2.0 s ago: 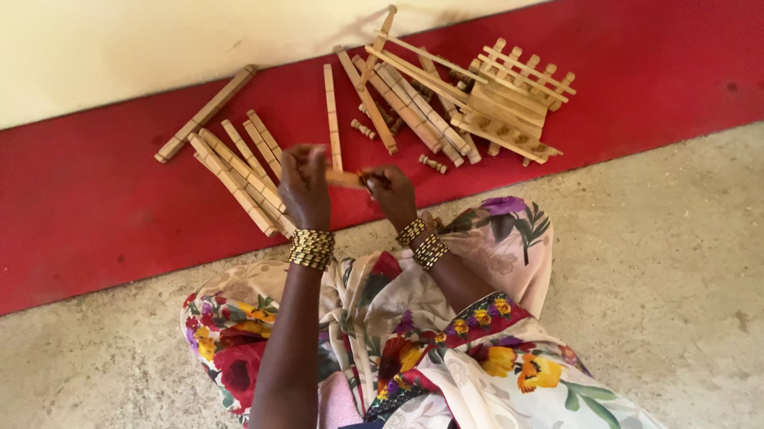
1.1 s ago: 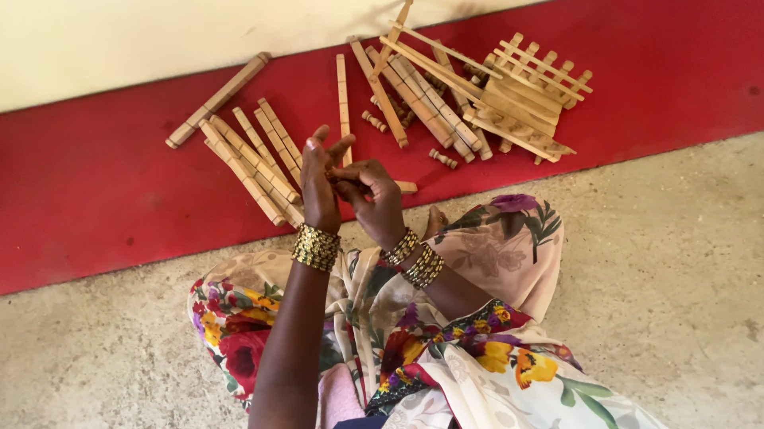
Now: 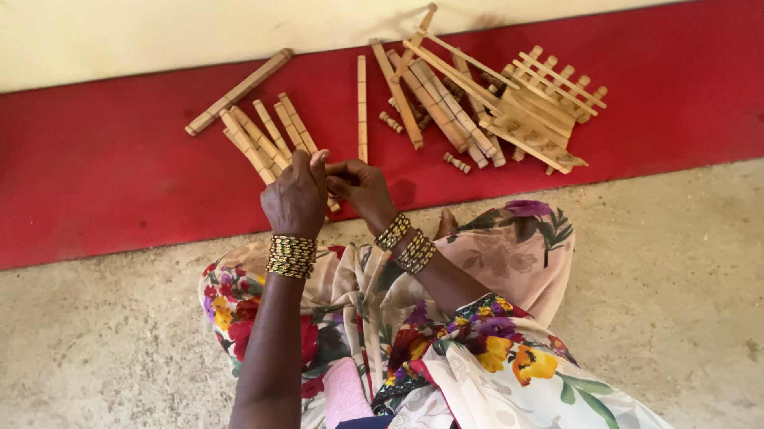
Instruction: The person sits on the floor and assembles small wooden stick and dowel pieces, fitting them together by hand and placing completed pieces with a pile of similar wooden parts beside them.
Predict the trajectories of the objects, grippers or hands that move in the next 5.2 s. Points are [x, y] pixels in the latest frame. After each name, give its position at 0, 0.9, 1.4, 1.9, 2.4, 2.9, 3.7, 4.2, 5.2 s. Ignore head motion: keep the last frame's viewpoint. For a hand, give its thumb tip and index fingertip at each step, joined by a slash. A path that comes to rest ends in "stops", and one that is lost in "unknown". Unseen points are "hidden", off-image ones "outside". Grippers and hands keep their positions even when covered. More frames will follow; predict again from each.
grooved square wooden stick: [343, 185] [342, 189] [345, 186] [346, 186] [337, 186] [348, 165] [359, 163] [348, 171] [339, 186]
small brown polishing rag: [384, 182] [335, 177] [339, 175] [368, 177] [340, 170] [345, 162] [349, 142] [345, 150] [381, 190]
left hand: [323, 154]/[308, 173] [300, 149]/[309, 133] [307, 146]/[318, 131] [305, 146]/[315, 132] [297, 158]/[313, 136] [366, 146]/[365, 135] [335, 135]/[323, 118] [318, 140]/[327, 148] [286, 147]/[304, 145]
right hand: [333, 178]/[329, 170] [345, 177]/[342, 169] [356, 177]/[352, 167] [363, 174]/[362, 172] [347, 168]/[345, 162] [358, 159]/[353, 150] [355, 145]/[347, 140] [356, 154]/[355, 143] [371, 179]/[367, 174]

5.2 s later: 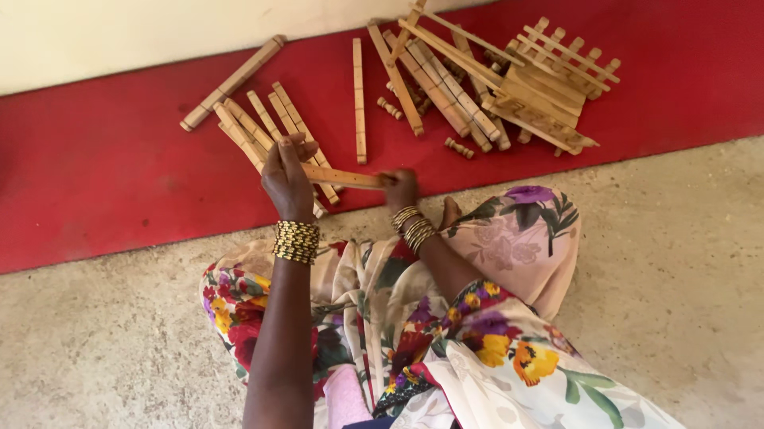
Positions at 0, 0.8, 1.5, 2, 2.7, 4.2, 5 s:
small brown polishing rag: [383, 179] [390, 181] [365, 169] [377, 177] [388, 176] [371, 168] [379, 177]
left hand: [282, 140]/[301, 136] [300, 166]/[286, 135] [288, 134]/[304, 133] [304, 145]/[320, 136] [306, 142]/[303, 151] [305, 149]/[316, 128] [301, 143]/[302, 153]
right hand: [373, 168]/[368, 163] [369, 173]/[367, 175] [355, 169]/[350, 161] [369, 165]/[363, 161] [387, 166]/[382, 164] [362, 163]/[363, 162] [373, 179]/[367, 176]

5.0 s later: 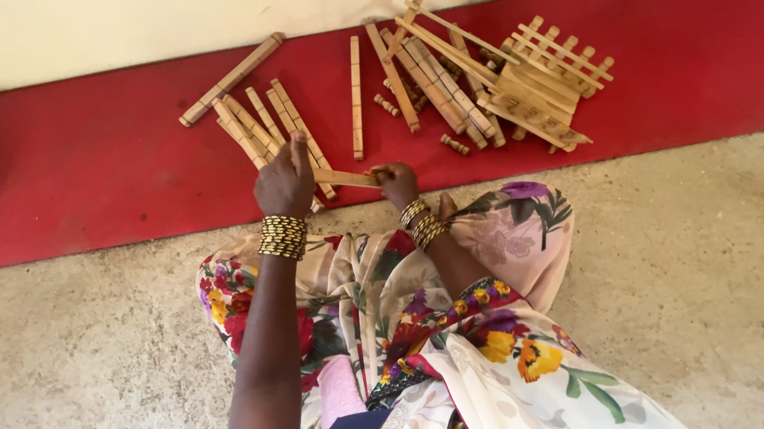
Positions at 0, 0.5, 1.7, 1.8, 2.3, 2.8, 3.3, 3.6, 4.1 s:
small brown polishing rag: [376, 174] [370, 169] [321, 172] [323, 172] [336, 169] [362, 174] [391, 181] [368, 179] [400, 166]
left hand: [298, 138]/[299, 149] [307, 135]/[299, 129] [254, 144]/[307, 109] [257, 141]/[315, 106] [307, 129]/[310, 118] [301, 131]/[314, 126] [257, 139]/[279, 132] [267, 132]/[292, 133] [233, 149]/[269, 149]
right hand: [370, 176]/[364, 173] [368, 172]/[364, 162] [324, 181]/[321, 165] [327, 176]/[324, 163] [341, 167]/[345, 164] [359, 171]/[354, 166] [380, 183]/[374, 178] [370, 176]/[364, 169] [397, 169]/[395, 163]

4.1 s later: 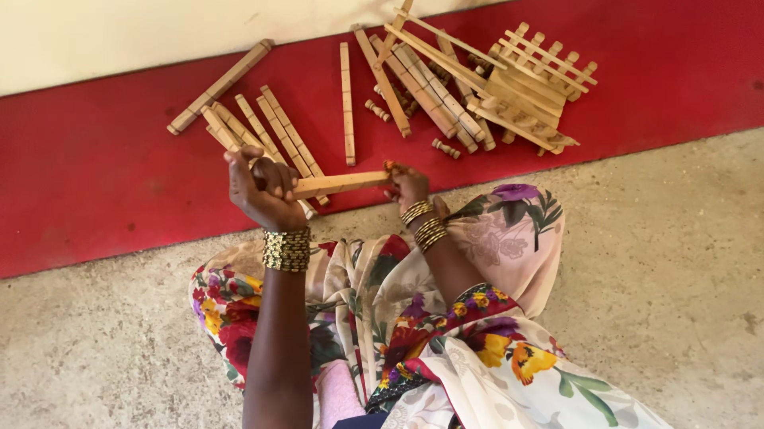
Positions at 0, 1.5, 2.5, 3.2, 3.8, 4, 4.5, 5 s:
grooved square wooden stick: [331, 185] [364, 156] [322, 177] [318, 180] [328, 177] stops
small brown polishing rag: [392, 170] [363, 147] [326, 162] [336, 175] [372, 179] [371, 178] [314, 163] [334, 171]
left hand: [226, 158]/[261, 157] [379, 162]/[376, 146] [270, 156]/[294, 149] [261, 151]/[278, 145] [287, 147]/[298, 138] [282, 150]/[294, 142] [291, 146]/[302, 136] [281, 143]/[293, 135]
right hand: [389, 173]/[386, 167] [367, 145]/[366, 140] [335, 164]/[327, 159] [331, 179]/[326, 169] [365, 174]/[363, 169] [369, 174]/[363, 162] [330, 173]/[326, 163] [331, 176]/[325, 160]

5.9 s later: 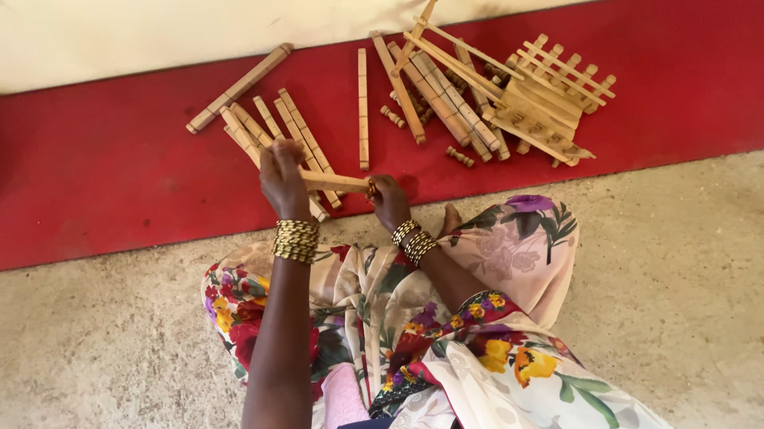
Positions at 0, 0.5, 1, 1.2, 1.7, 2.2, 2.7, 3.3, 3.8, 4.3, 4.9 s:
grooved square wooden stick: [334, 182] [343, 185] [342, 183] [345, 183] [344, 188] [348, 187] [352, 191] [344, 191] [343, 183] [349, 189] [354, 194]
small brown polishing rag: [371, 188] [340, 168] [346, 176] [364, 179] [356, 183] [376, 181] [365, 181] [350, 179] [359, 197] [326, 180] [397, 193]
left hand: [278, 142]/[294, 144] [322, 147]/[333, 137] [309, 144]/[325, 138] [309, 146]/[326, 140] [321, 156]/[332, 141] [308, 151]/[310, 145] [320, 159]/[324, 144] [304, 156]/[316, 129] [288, 143]/[307, 144] [301, 148]/[330, 152] [310, 155]/[324, 153]
right hand: [373, 185]/[369, 167] [354, 169]/[345, 159] [356, 182]/[348, 165] [362, 180]/[355, 169] [365, 180]/[358, 173] [375, 174]/[369, 169] [356, 178]/[346, 178] [346, 190]/[337, 186] [368, 192]/[360, 187] [347, 182]/[344, 172] [393, 187]/[391, 184]

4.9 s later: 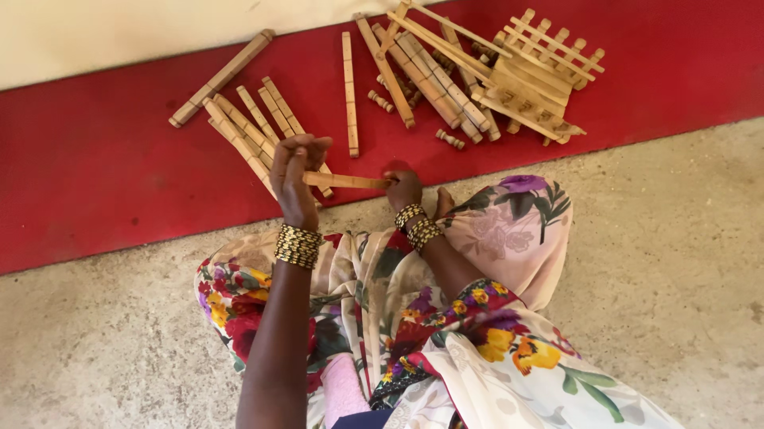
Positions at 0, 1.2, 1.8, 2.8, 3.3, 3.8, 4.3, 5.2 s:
grooved square wooden stick: [345, 181] [264, 169] [302, 136] [274, 139] [270, 126] stops
grooved square wooden stick: [350, 94] [350, 94] [350, 94] [355, 110] [338, 155] [350, 167] [343, 172] [353, 173]
small brown polishing rag: [389, 180] [348, 183] [354, 193] [359, 187] [362, 184] [333, 171] [386, 172] [376, 167]
left hand: [298, 144]/[312, 141] [123, 144]/[161, 135] [351, 178]/[356, 181] [324, 174]/[319, 168] [314, 174]/[324, 180] [303, 155]/[307, 179] [292, 151]/[297, 144] [333, 149]/[332, 123]
right hand: [385, 174]/[383, 171] [346, 193]/[343, 174] [336, 195]/[327, 176] [347, 177]/[346, 169] [363, 182]/[354, 180] [336, 169]/[330, 154] [377, 172]/[367, 163] [372, 161]/[365, 156]

